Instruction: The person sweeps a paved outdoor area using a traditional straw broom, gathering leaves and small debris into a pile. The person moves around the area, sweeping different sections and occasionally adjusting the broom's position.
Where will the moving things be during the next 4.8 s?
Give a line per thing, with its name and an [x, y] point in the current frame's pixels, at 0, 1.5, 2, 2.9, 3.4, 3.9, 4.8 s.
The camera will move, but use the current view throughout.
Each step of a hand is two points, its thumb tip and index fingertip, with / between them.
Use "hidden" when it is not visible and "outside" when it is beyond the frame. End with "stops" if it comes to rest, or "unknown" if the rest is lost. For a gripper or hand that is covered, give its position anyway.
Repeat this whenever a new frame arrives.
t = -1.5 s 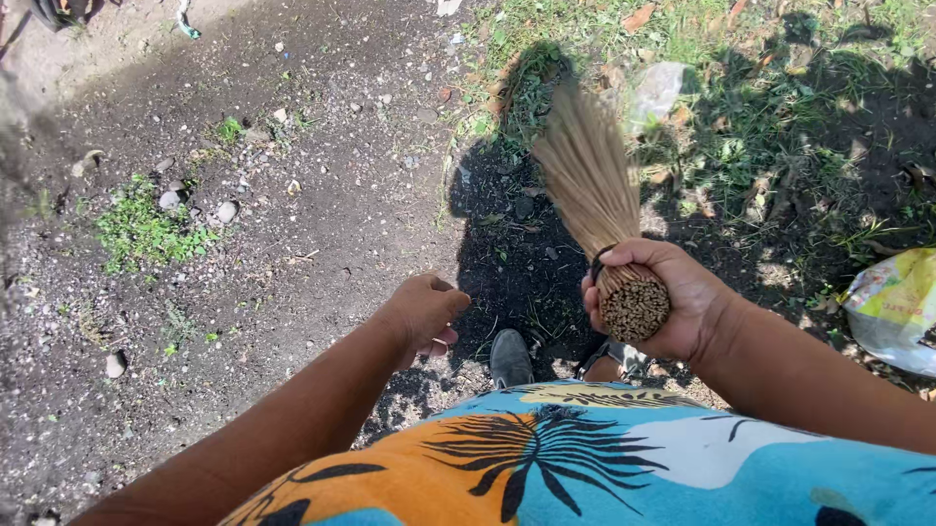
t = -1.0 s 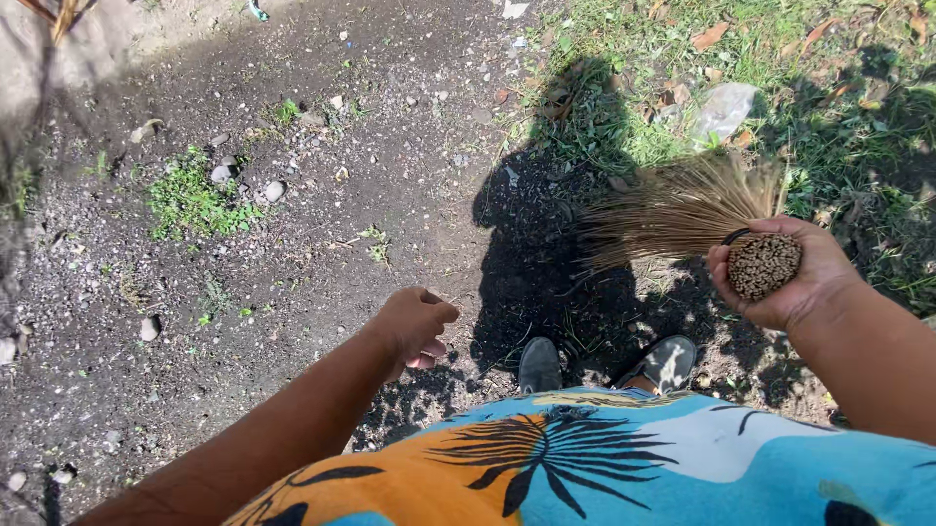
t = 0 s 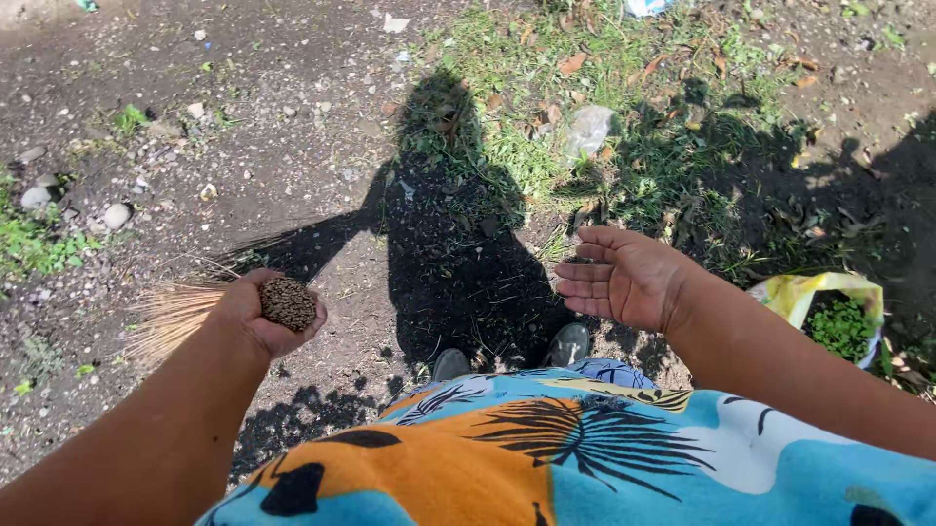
straw broom: [227, 310] [373, 148] [584, 100] [594, 101] [744, 16] [696, 73] [486, 56]
left hand: [282, 274]/[294, 279] [308, 202]/[338, 219] [604, 105]/[597, 116] [615, 100]/[611, 115] [688, 47]/[687, 78] [688, 79]/[686, 94] [488, 42]/[492, 54]
right hand: [584, 229]/[577, 249] [616, 142]/[608, 163] [738, 149]/[727, 165] [736, 130]/[721, 146] [736, 121]/[717, 140] [736, 119]/[718, 139] [728, 85]/[712, 105]

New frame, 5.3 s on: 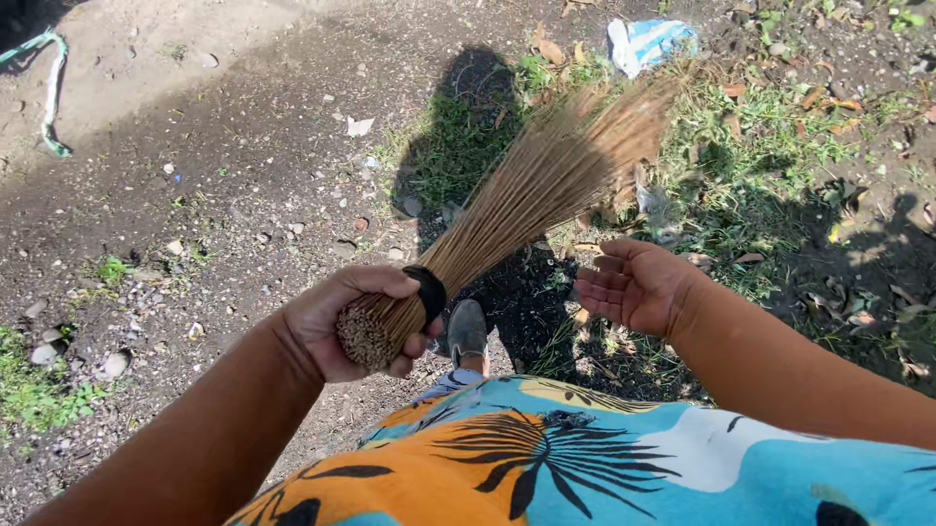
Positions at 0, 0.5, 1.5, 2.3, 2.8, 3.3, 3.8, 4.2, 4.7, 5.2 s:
straw broom: [497, 216] [389, 208] [422, 125] [270, 86] outside outside outside outside outside outside
left hand: [405, 284]/[430, 293] [401, 211]/[400, 220] [429, 135]/[428, 145] [251, 77]/[259, 90] outside outside outside outside outside outside
right hand: [604, 242]/[592, 262] [610, 238]/[599, 249] [590, 208]/[578, 224] [557, 70]/[547, 90] [625, 43]/[613, 64] [620, 0]/[608, 24] [635, 15]/[620, 39] outside outside outside

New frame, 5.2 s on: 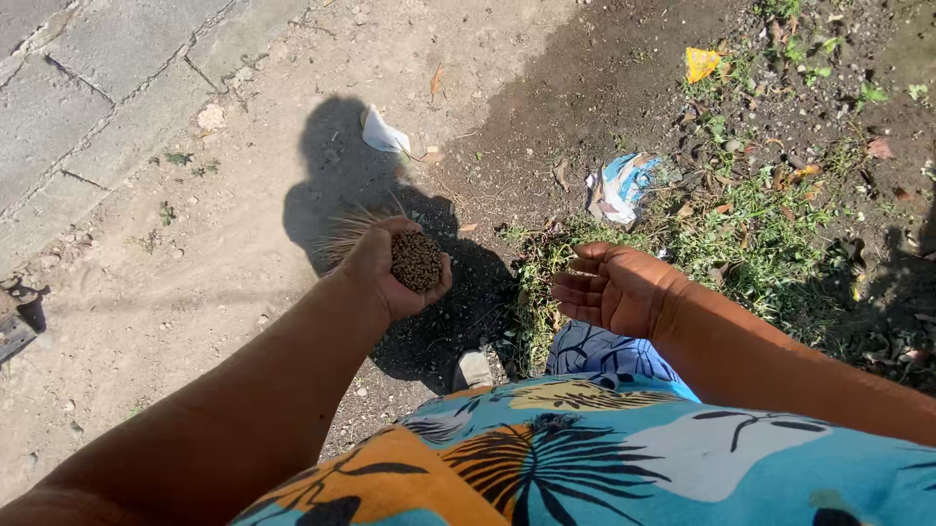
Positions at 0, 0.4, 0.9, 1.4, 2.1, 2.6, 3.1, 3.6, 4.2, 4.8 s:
straw broom: [388, 245] [429, 135] [364, 88] outside outside [465, 2] outside outside [554, 331] [630, 125]
left hand: [421, 226]/[425, 237] [383, 157]/[402, 177] [361, 67]/[372, 73] outside outside outside outside [769, 33]/[727, 85] [600, 102]/[587, 109] [614, 147]/[558, 164]
right hand: [581, 249]/[570, 266] [566, 204]/[557, 223] [629, 106]/[615, 125] [611, 58]/[600, 74] [667, 88]/[651, 104] [647, 75]/[628, 85] [738, 14]/[696, 37] outside/[745, 9] [557, 305]/[541, 307] [574, 137]/[562, 133]

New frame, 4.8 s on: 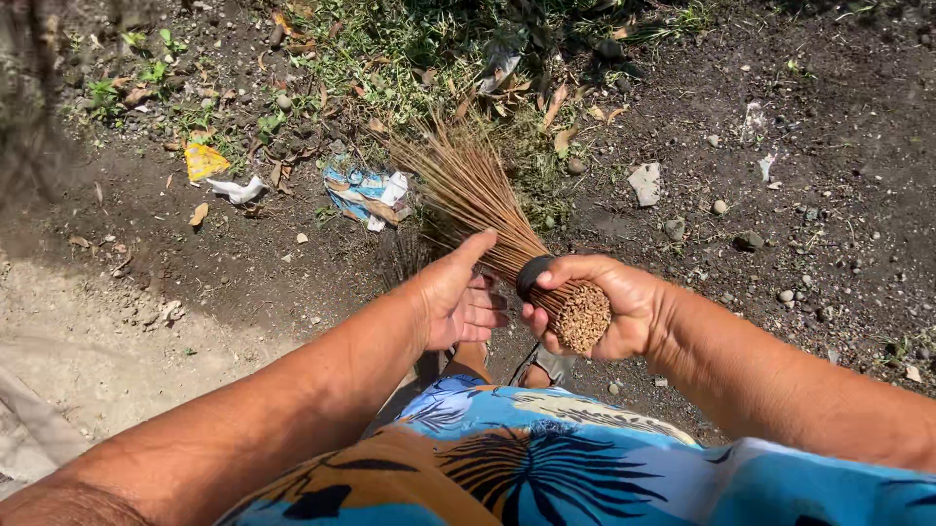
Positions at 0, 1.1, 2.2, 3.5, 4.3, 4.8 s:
straw broom: [497, 226] [491, 226] [460, 168] [321, 64] [444, 233] [509, 250]
left hand: [490, 231]/[511, 280] [467, 259]/[478, 298] [253, 136]/[273, 158] [385, 81]/[402, 138] [427, 220]/[434, 239] [509, 247]/[518, 267]
right hand: [543, 281]/[528, 293] [502, 243]/[497, 252] [458, 155]/[459, 170] [359, 80]/[360, 114] [693, 272]/[677, 283] [679, 273]/[666, 282]

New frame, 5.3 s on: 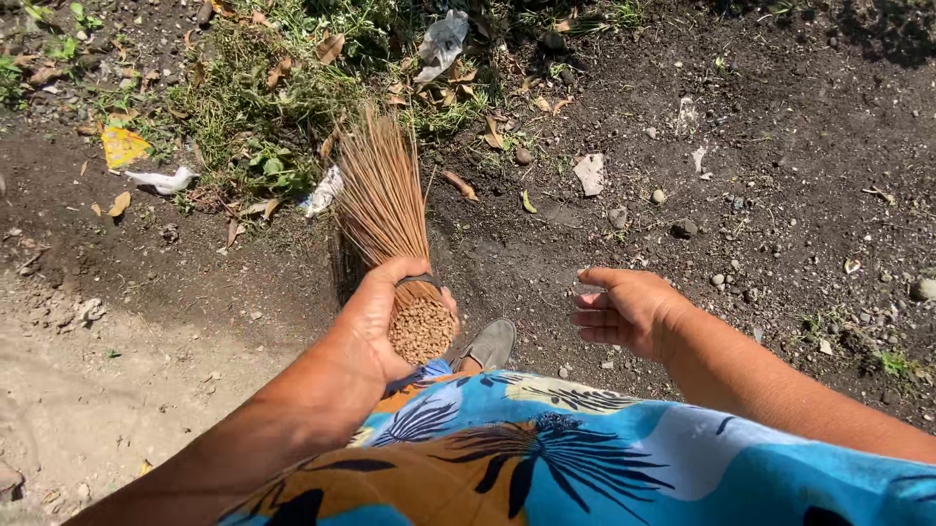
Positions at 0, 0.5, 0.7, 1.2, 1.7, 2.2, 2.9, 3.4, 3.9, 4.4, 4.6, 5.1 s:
straw broom: [395, 226] [339, 229] [357, 221] [381, 234] [372, 226] [502, 210] outside [626, 50] outside [566, 14] outside outside
left hand: [422, 262]/[430, 280] [407, 256]/[421, 271] [341, 211]/[349, 228] [353, 217]/[361, 231] [344, 220]/[363, 236] [554, 262]/[552, 278] [403, 21]/[406, 37] [629, 70]/[626, 93] outside [567, 8]/[568, 37] outside outside
right hand: [583, 272]/[577, 286] [582, 273]/[577, 285] [585, 271]/[582, 282] [597, 280]/[590, 289] [592, 271]/[586, 280] [629, 270]/[618, 276] [684, 230]/[673, 240] [673, 153]/[661, 162] [659, 127]/[649, 139] [640, 75]/[632, 88] [642, 67]/[633, 82] [643, 9]/[633, 26]

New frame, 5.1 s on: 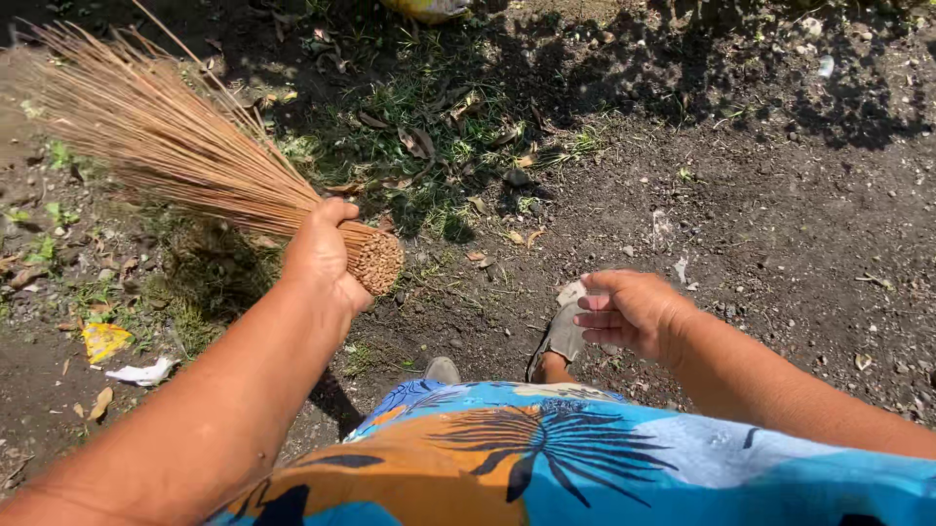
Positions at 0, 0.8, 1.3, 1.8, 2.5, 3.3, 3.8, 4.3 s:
straw broom: [234, 175] [437, 167] [548, 158] [751, 109] [700, 48] outside [358, 78] outside
left hand: [351, 201]/[354, 209] [493, 182]/[494, 195] [558, 154]/[557, 170] [753, 112]/[753, 134] [712, 53]/[712, 71] outside/[560, 0] [369, 77]/[374, 92] outside
right hand: [587, 279]/[581, 284] [686, 210]/[681, 226] [702, 186]/[696, 197] [769, 198]/[759, 209] [747, 169]/[735, 180] [660, 58]/[653, 73] [613, 28]/[606, 49] outside/[644, 17]

